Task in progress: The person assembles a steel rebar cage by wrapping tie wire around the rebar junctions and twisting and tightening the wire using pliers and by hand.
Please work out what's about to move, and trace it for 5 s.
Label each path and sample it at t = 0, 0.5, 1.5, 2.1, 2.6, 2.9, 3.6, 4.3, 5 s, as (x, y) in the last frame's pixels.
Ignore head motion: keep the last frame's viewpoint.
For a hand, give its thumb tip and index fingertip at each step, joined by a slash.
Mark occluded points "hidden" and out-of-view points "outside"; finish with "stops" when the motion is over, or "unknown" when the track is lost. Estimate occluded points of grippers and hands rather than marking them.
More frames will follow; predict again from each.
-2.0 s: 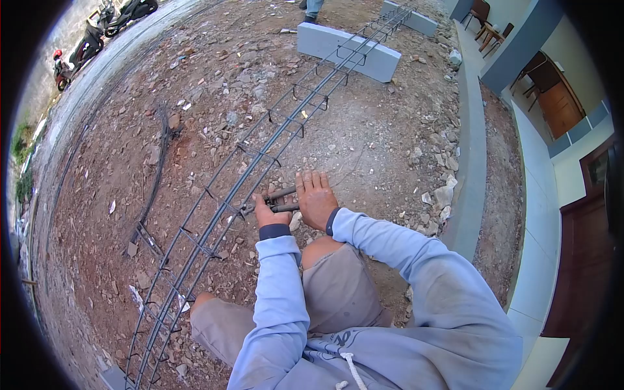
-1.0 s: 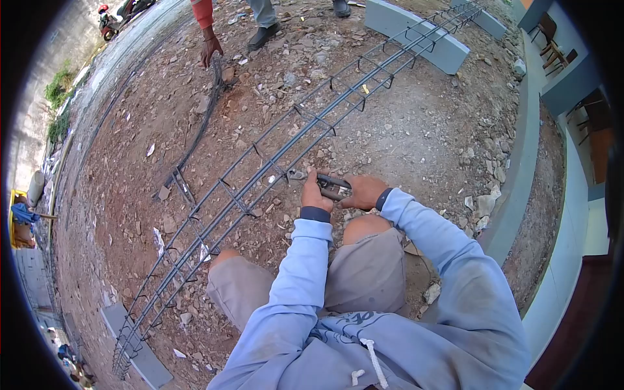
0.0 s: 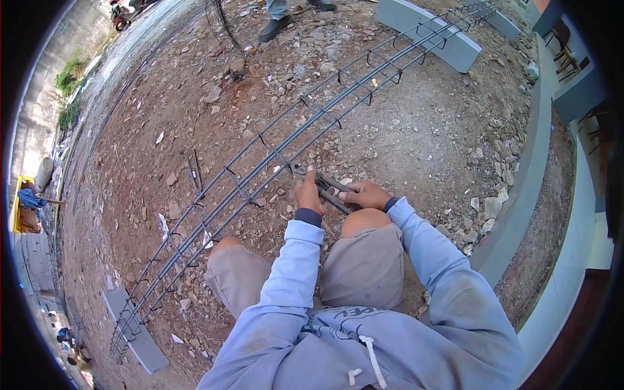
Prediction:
dark steel pliers: (327, 186) (329, 191) (390, 155) stops
thin length of tie wire: hidden (309, 174) (346, 150) (345, 129) (337, 128) (336, 124) stops
left hand: (310, 168)/(313, 173) (312, 177)/(313, 180) (338, 135)/(338, 138) (337, 120)/(327, 130) (332, 122)/(322, 122) (335, 123)/(327, 115) (333, 122)/(331, 116) (335, 116)/(333, 120) (335, 137)/(328, 128)
right hand: (341, 197)/(338, 198) (350, 201)/(348, 198) (359, 158)/(350, 156) (356, 135)/(351, 131) (345, 133)/(341, 128) (340, 126)/(336, 124) (341, 125)/(341, 126) (337, 126)/(343, 128) (335, 122)/(343, 133)

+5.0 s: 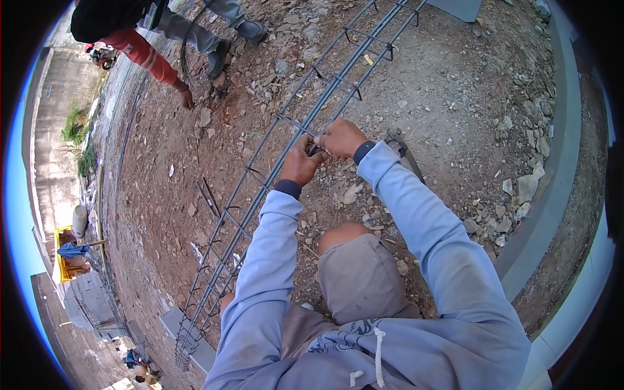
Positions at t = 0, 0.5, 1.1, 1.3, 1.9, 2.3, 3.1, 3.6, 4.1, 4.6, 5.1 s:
dark steel pliers: (402, 149) (402, 149) (402, 149) (402, 149) (402, 149) (402, 149) (402, 149) (402, 149) (402, 149) (399, 147) (389, 141)
thin length of tie wire: (317, 143) (313, 145) (317, 143) (316, 142) (315, 143) (316, 143) (333, 150) (423, 167) (329, 158) (318, 150) (330, 145)
left hand: (324, 155)/(315, 144) (322, 150)/(318, 152) (309, 137)/(313, 137) (309, 137)/(311, 138) (307, 137)/(308, 137) (306, 143)/(304, 136) (316, 156)/(325, 141) (309, 154)/(318, 140) (310, 151)/(318, 138) (315, 159)/(312, 148) (331, 151)/(330, 147)
right hand: (318, 139)/(331, 149) (321, 141)/(326, 142) (321, 142)/(328, 146) (321, 142)/(328, 145) (321, 142)/(329, 146) (321, 141)/(327, 146) (339, 162)/(341, 159) (328, 156)/(330, 151) (339, 163)/(336, 174) (409, 165)/(416, 154) (393, 161)/(395, 159)

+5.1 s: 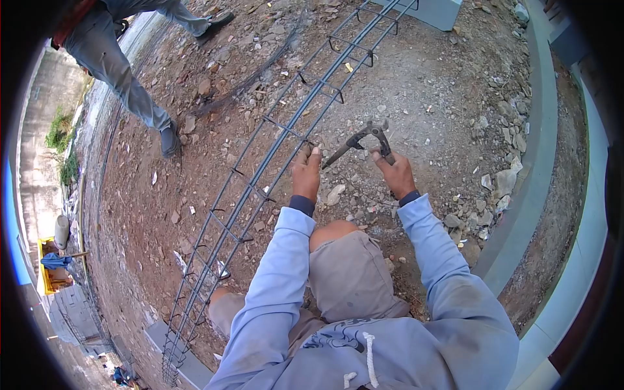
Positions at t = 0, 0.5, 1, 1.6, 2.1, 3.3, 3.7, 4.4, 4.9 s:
dark steel pliers: (371, 139) (354, 127) (351, 143) (351, 136) (351, 142) (346, 163) (355, 165) (349, 157) (349, 156)
thin length of tie wire: (314, 145) (313, 153) (317, 149) (312, 147) (313, 150) hidden (448, 235) hidden hidden
left hand: (316, 150)/(314, 148) (313, 156)/(318, 159) (312, 155)/(312, 149) (309, 158)/(309, 147) (311, 158)/(311, 148) (325, 138)/(332, 141) (337, 143)/(347, 152) stops
right hand: (375, 157)/(377, 156) (354, 141)/(349, 126) (348, 131)/(338, 135) (343, 149)/(343, 126) (337, 149)/(342, 130) (369, 186)/(372, 159) (365, 178)/(363, 185) (368, 174)/(363, 160) (365, 174)/(370, 168)

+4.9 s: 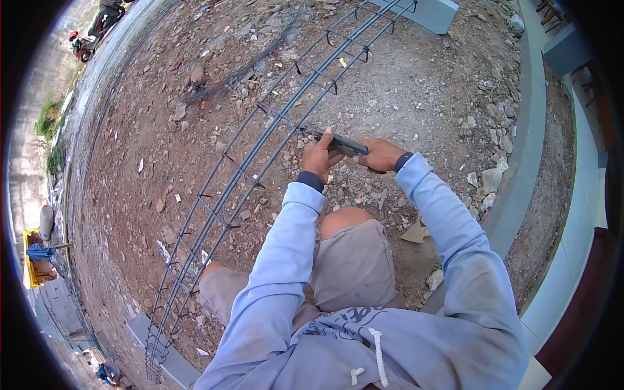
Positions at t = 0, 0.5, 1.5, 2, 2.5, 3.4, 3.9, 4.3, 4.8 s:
dark steel pliers: (340, 143) (342, 136) (345, 141) (345, 140) (346, 148) (340, 148) (341, 146) (337, 159) (346, 159)
thin length of tie wire: hidden (414, 163) hidden hidden hidden hidden hidden hidden (335, 147)
right hand: (355, 162)/(360, 157) (367, 152)/(363, 126) (362, 165)/(368, 141) (365, 156)/(369, 137) (354, 162)/(364, 170) (350, 171)/(358, 174) (364, 167)/(370, 144) (349, 171)/(351, 180) (354, 178)/(353, 160)

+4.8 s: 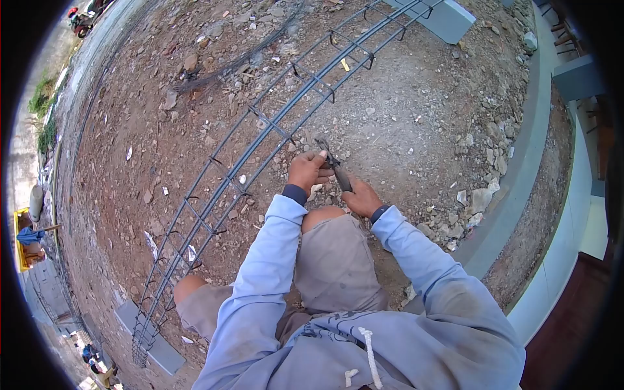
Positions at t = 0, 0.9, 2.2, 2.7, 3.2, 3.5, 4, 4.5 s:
dark steel pliers: (337, 171) (457, 160) (367, 32) (371, 35) stops
thin length of tie wire: (327, 162) (429, 132) (371, 112) (349, 111) (338, 97) (334, 96) stops
left hand: (324, 152)/(326, 159) (400, 68)/(405, 81) (344, 96)/(352, 105) (329, 98)/(331, 101) (326, 93)/(325, 83) (326, 94)/(323, 80) (328, 96)/(322, 79) (326, 94)/(326, 83)
right hand: (344, 196)/(344, 175) (455, 176)/(460, 161) (359, 44)/(366, 33) (371, 118)/(365, 121) (349, 106)/(342, 102) (339, 98)/(333, 97) (338, 101)/(334, 101) (336, 98)/(339, 98)

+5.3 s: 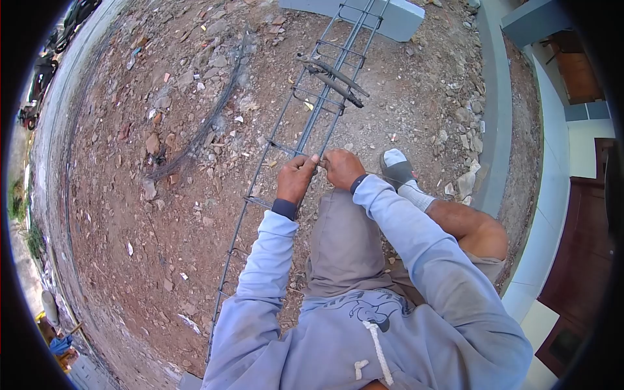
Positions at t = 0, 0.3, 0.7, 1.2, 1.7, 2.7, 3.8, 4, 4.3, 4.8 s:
left hand: (315, 159)/(316, 166) (320, 163)/(315, 160) (321, 172)/(306, 158) (321, 172)/(318, 170) (320, 171)/(316, 175) (310, 163)/(321, 166) stops
right hand: (324, 163)/(329, 163) (322, 163)/(327, 163) (319, 161)/(327, 165) (319, 164)/(325, 161) (321, 164)/(325, 159) (332, 160)/(325, 157) (325, 163)/(316, 153) stops

